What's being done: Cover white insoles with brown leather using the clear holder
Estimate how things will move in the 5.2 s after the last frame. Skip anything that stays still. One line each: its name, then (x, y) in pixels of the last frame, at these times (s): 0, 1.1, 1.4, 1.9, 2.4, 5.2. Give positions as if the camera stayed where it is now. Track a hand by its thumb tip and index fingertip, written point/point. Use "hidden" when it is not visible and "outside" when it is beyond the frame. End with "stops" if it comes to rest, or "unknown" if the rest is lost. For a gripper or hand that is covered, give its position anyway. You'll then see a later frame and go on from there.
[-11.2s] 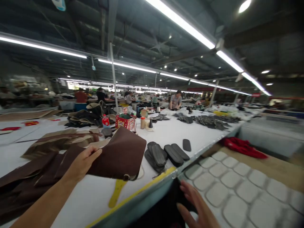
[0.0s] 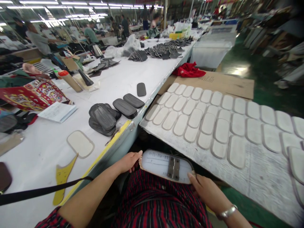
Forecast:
brown leather bag: (165, 177) (164, 176) (164, 176) (165, 177) (166, 177) (176, 175)
left hand: (143, 153)/(139, 163) (145, 160)/(141, 163) (142, 157)/(141, 163) (140, 159)/(140, 160) (143, 156)/(138, 161) unknown
right hand: (193, 181)/(189, 179) (194, 175)/(194, 182) (193, 172)/(194, 180) (192, 173)/(192, 185) (195, 179)/(193, 182) (252, 154)/(240, 144)

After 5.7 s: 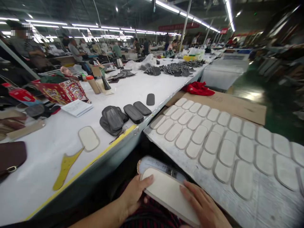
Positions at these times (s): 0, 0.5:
white oval insole: (170, 194) (163, 176)
left hand: (150, 173)/(155, 181) (144, 171)/(143, 160)
right hand: (188, 225)/(181, 188) (177, 187)/(172, 176)

